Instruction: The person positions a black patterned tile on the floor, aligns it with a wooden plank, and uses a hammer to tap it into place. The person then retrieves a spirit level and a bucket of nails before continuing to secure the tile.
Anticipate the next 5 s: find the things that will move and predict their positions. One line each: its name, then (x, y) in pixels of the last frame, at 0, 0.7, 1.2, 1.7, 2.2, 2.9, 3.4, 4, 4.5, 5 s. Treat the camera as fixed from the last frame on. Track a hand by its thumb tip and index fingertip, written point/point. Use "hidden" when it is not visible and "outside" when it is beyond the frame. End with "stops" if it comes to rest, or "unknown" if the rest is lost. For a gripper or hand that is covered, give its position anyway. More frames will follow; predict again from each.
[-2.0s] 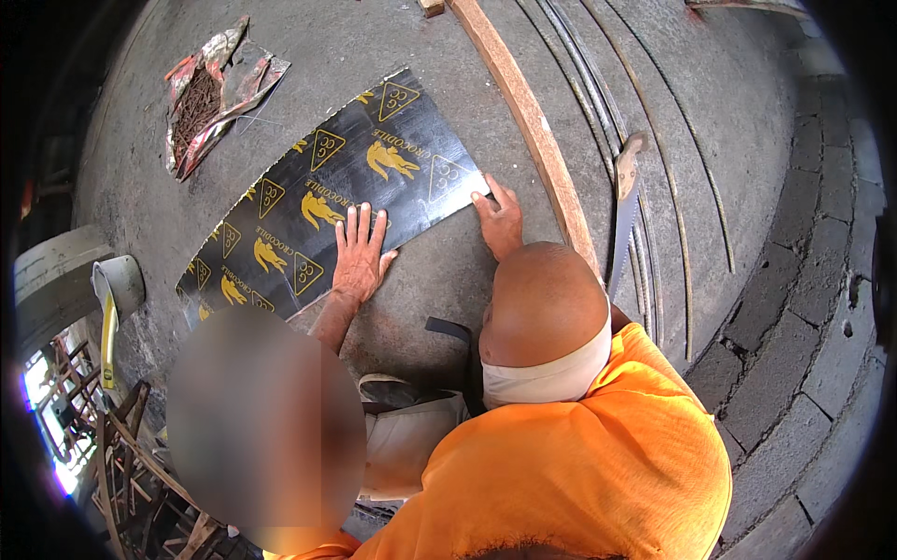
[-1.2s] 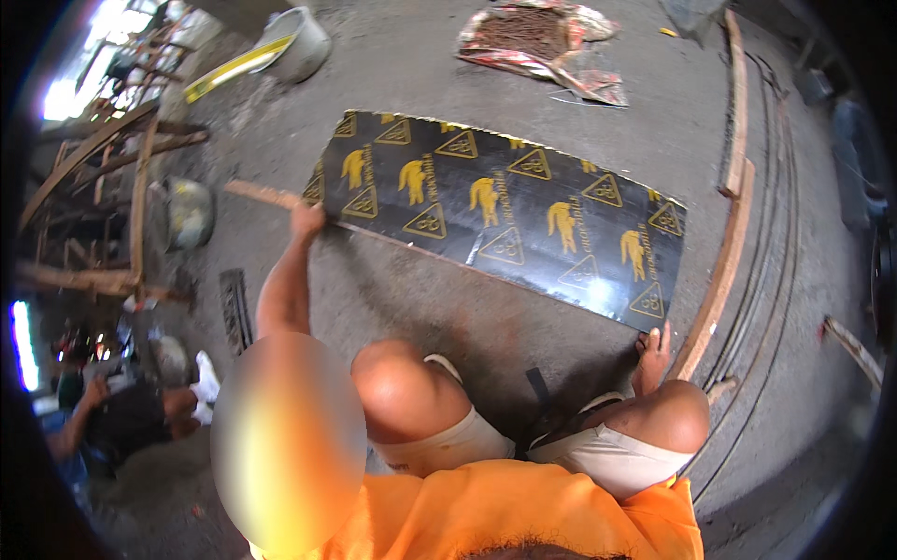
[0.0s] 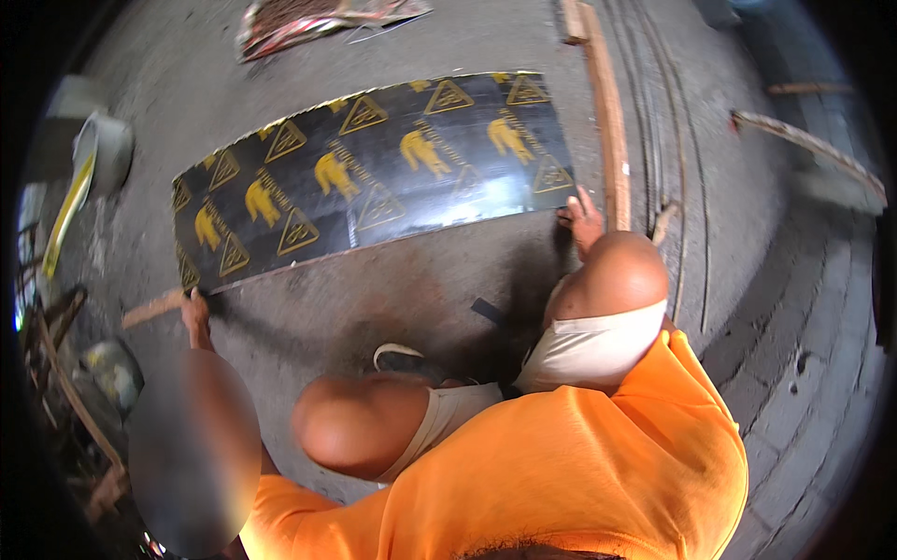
black board with yellow crocodile print: (367, 171) (350, 175) (304, 210) stops
light grey bucket of nails: (102, 154) (102, 154) (102, 154) (102, 154) (102, 154) (102, 154) (102, 154) (102, 154) (109, 153) (205, 96)
left hand: (197, 285)/(189, 289) (198, 289)/(187, 292) (258, 226)/(234, 214) (304, 212)/(273, 190) (311, 222)/(283, 194) (283, 228)/(256, 222) (277, 229)/(244, 235) (214, 298)/(230, 316) stops
right hand: (570, 198)/(576, 186) (578, 196)/(581, 185) (579, 197)/(580, 186) (589, 195)/(595, 188) (585, 206)/(590, 197) (388, 108)/(403, 104) (274, 131)/(292, 104) (170, 137)/(198, 118) (125, 144)/(133, 141) (219, 97)/(237, 98)

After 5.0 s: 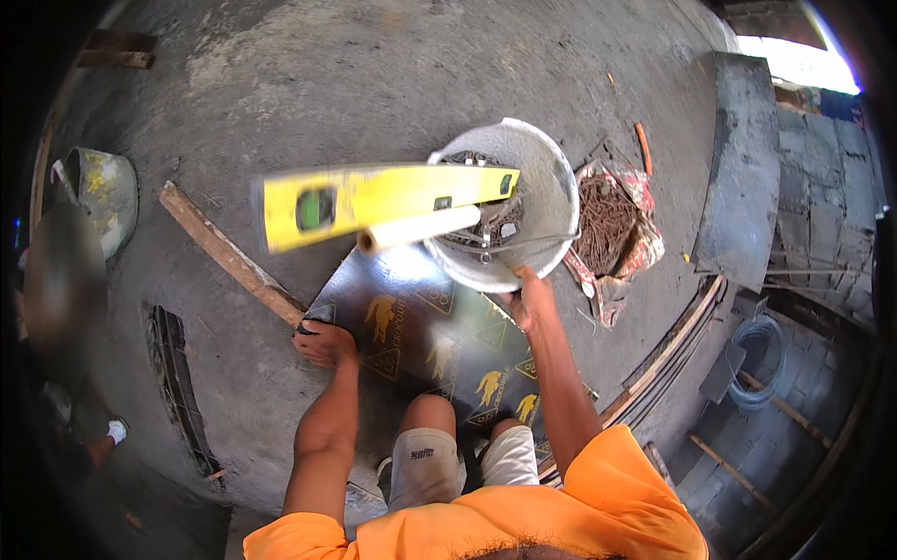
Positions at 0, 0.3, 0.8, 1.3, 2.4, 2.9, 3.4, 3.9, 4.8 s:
yellow spirit level: (388, 195) (388, 195) (379, 172) (708, 217) (633, 252) stops
claw hammer with white handle: (421, 227) (421, 227) (430, 234) (696, 242) (618, 255) stops
handful of nails: hidden hidden hidden hidden hidden hidden (501, 207) (555, 239) (530, 419)
left hand: (305, 321)/(299, 333) (300, 320)/(296, 332) (290, 316)/(287, 329) (289, 313)/(288, 328) (300, 319)/(297, 334) (300, 320)/(298, 334) (297, 318)/(294, 332) (293, 312)/(280, 327) (494, 400)/(491, 379)
right hand: (516, 263)/(513, 261) (507, 287)/(542, 251) (466, 209)/(481, 153) (659, 258)/(694, 247) (505, 210)/(512, 205) (506, 211)/(510, 209) (501, 213)/(500, 210) (551, 233)/(548, 233) (527, 422)/(526, 415)

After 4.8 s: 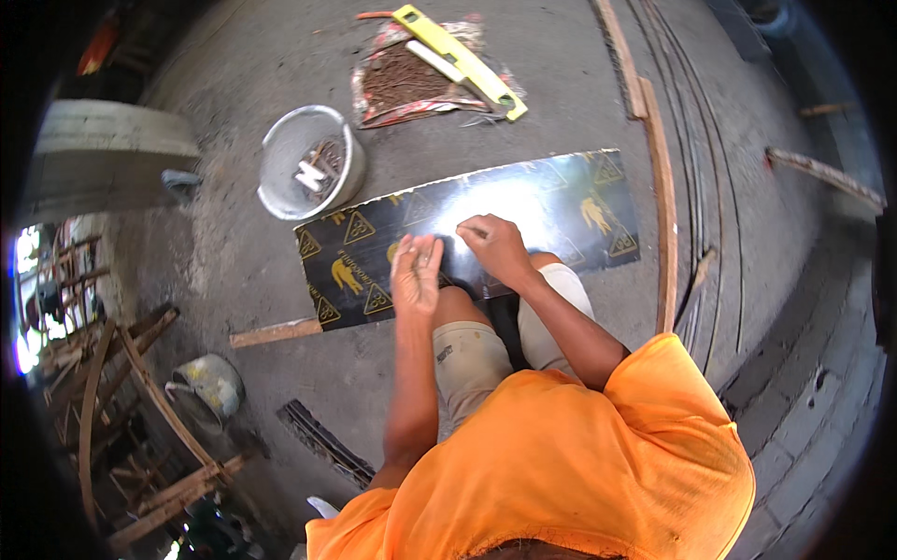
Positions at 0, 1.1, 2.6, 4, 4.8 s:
claw hammer with white handle: (451, 73) (451, 73) (667, 122) (591, 284) (597, 279)
handful of nails: (468, 230) (492, 268) hidden (518, 245) (599, 241)
left hand: (414, 246)/(409, 236) (501, 266)/(494, 264) (543, 254)/(543, 251) (522, 244)/(513, 241) (607, 236)/(601, 234)
right hand: (462, 234)/(463, 230) (559, 237)/(557, 236) (842, 191)/(794, 86) (599, 289)/(602, 294) (612, 285)/(612, 289)

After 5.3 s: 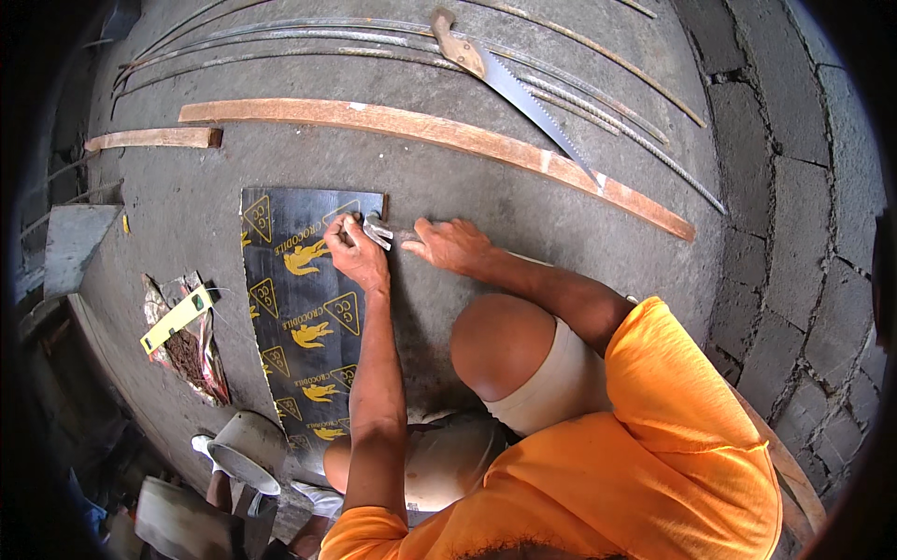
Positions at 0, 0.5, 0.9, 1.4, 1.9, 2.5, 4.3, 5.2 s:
claw hammer with white handle: (418, 239) (429, 186) (413, 184) (430, 183) (423, 231) (420, 164) (440, 190) (445, 216)
handful of nails: (346, 235) (349, 232) hidden hidden hidden (366, 228) (382, 214) hidden
left hand: (345, 219)/(342, 219) (351, 218)/(341, 222) (352, 220)/(341, 224) (353, 221)/(342, 226) (363, 217)/(354, 218) (369, 214)/(361, 214) (379, 208)/(369, 205) (364, 223)/(336, 204)
right hand: (406, 251)/(430, 234) (420, 198)/(436, 191) (407, 202)/(415, 190) (422, 196)/(432, 187) (421, 241)/(435, 228) (414, 165)/(425, 170) (449, 240)/(475, 233) (453, 230)/(482, 235)

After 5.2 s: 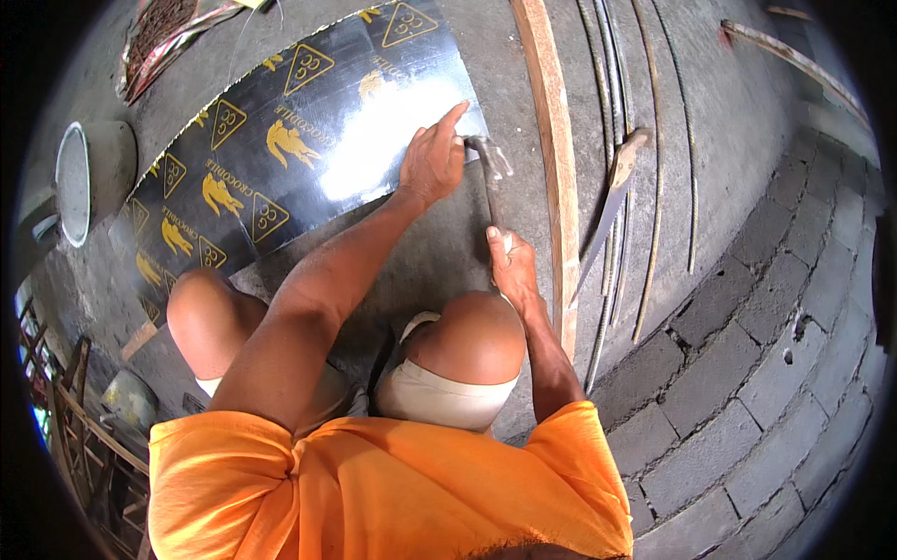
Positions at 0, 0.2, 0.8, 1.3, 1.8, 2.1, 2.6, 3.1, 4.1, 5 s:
black board with yellow crocodile print: (283, 151) (283, 151) (283, 151) (283, 151) (283, 151) (283, 151) (283, 151) (229, 177) (225, 186) (227, 187)
claw hammer with white handle: (496, 213) (544, 238) (502, 208) (478, 203) (471, 198) (486, 191) (530, 171) (529, 161) (529, 163) (217, 303)
left hand: (454, 143)/(462, 106) (453, 138)/(461, 101) (451, 137)/(457, 100) (454, 133)/(459, 109) (153, 166)/(162, 170) (147, 255)/(152, 251) (160, 322)/(153, 317) (163, 303)/(160, 292) stops
right hand: (494, 229)/(494, 251) (495, 233)/(497, 248) (495, 221)/(493, 247) (476, 222)/(479, 237) (459, 216)/(473, 228) (477, 209)/(489, 220) (509, 187)/(524, 199) (510, 189)/(529, 205) (513, 194)/(530, 208) (209, 315)/(237, 303)

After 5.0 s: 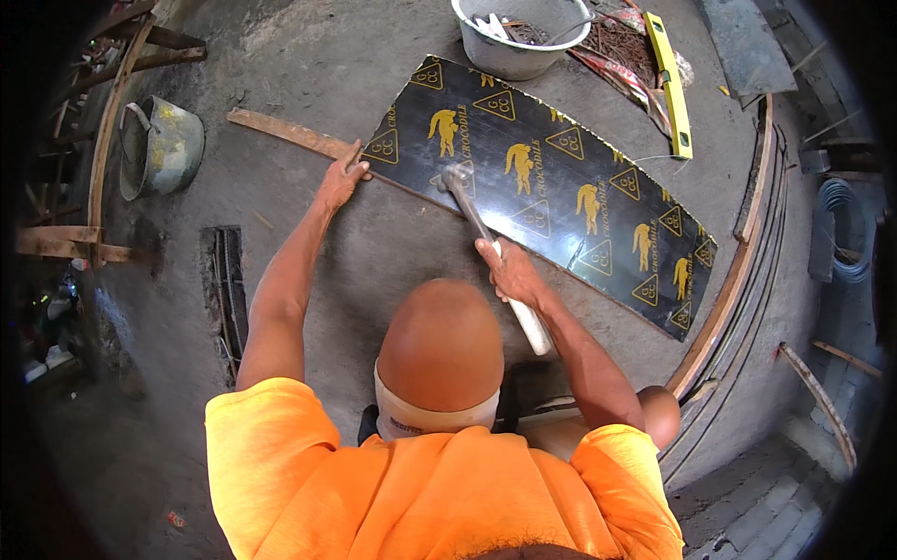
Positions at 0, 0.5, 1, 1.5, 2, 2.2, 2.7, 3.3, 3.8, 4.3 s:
long wooden plank: (290, 133) (289, 127) (293, 129) (296, 130) (308, 130) stops
claw hammer with white handle: (489, 244) (472, 249) (468, 250) (464, 249) (458, 245) stops
handful of nails: hidden hidden hidden hidden hidden (358, 257) (375, 247) (372, 258) (369, 268) (352, 161)
left hand: (367, 163)/(359, 141) (389, 114)/(373, 123) (387, 116)/(379, 125) (386, 117)/(376, 126) (339, 133)/(342, 134) (359, 237)/(363, 225) (374, 233)/(375, 229) (395, 324)/(404, 316) (385, 275)/(383, 272) (369, 155)/(364, 157)
right hand: (482, 243)/(492, 263) (465, 257)/(479, 267) (462, 260)/(478, 271) (457, 258)/(474, 270) (453, 257)/(468, 265) stops

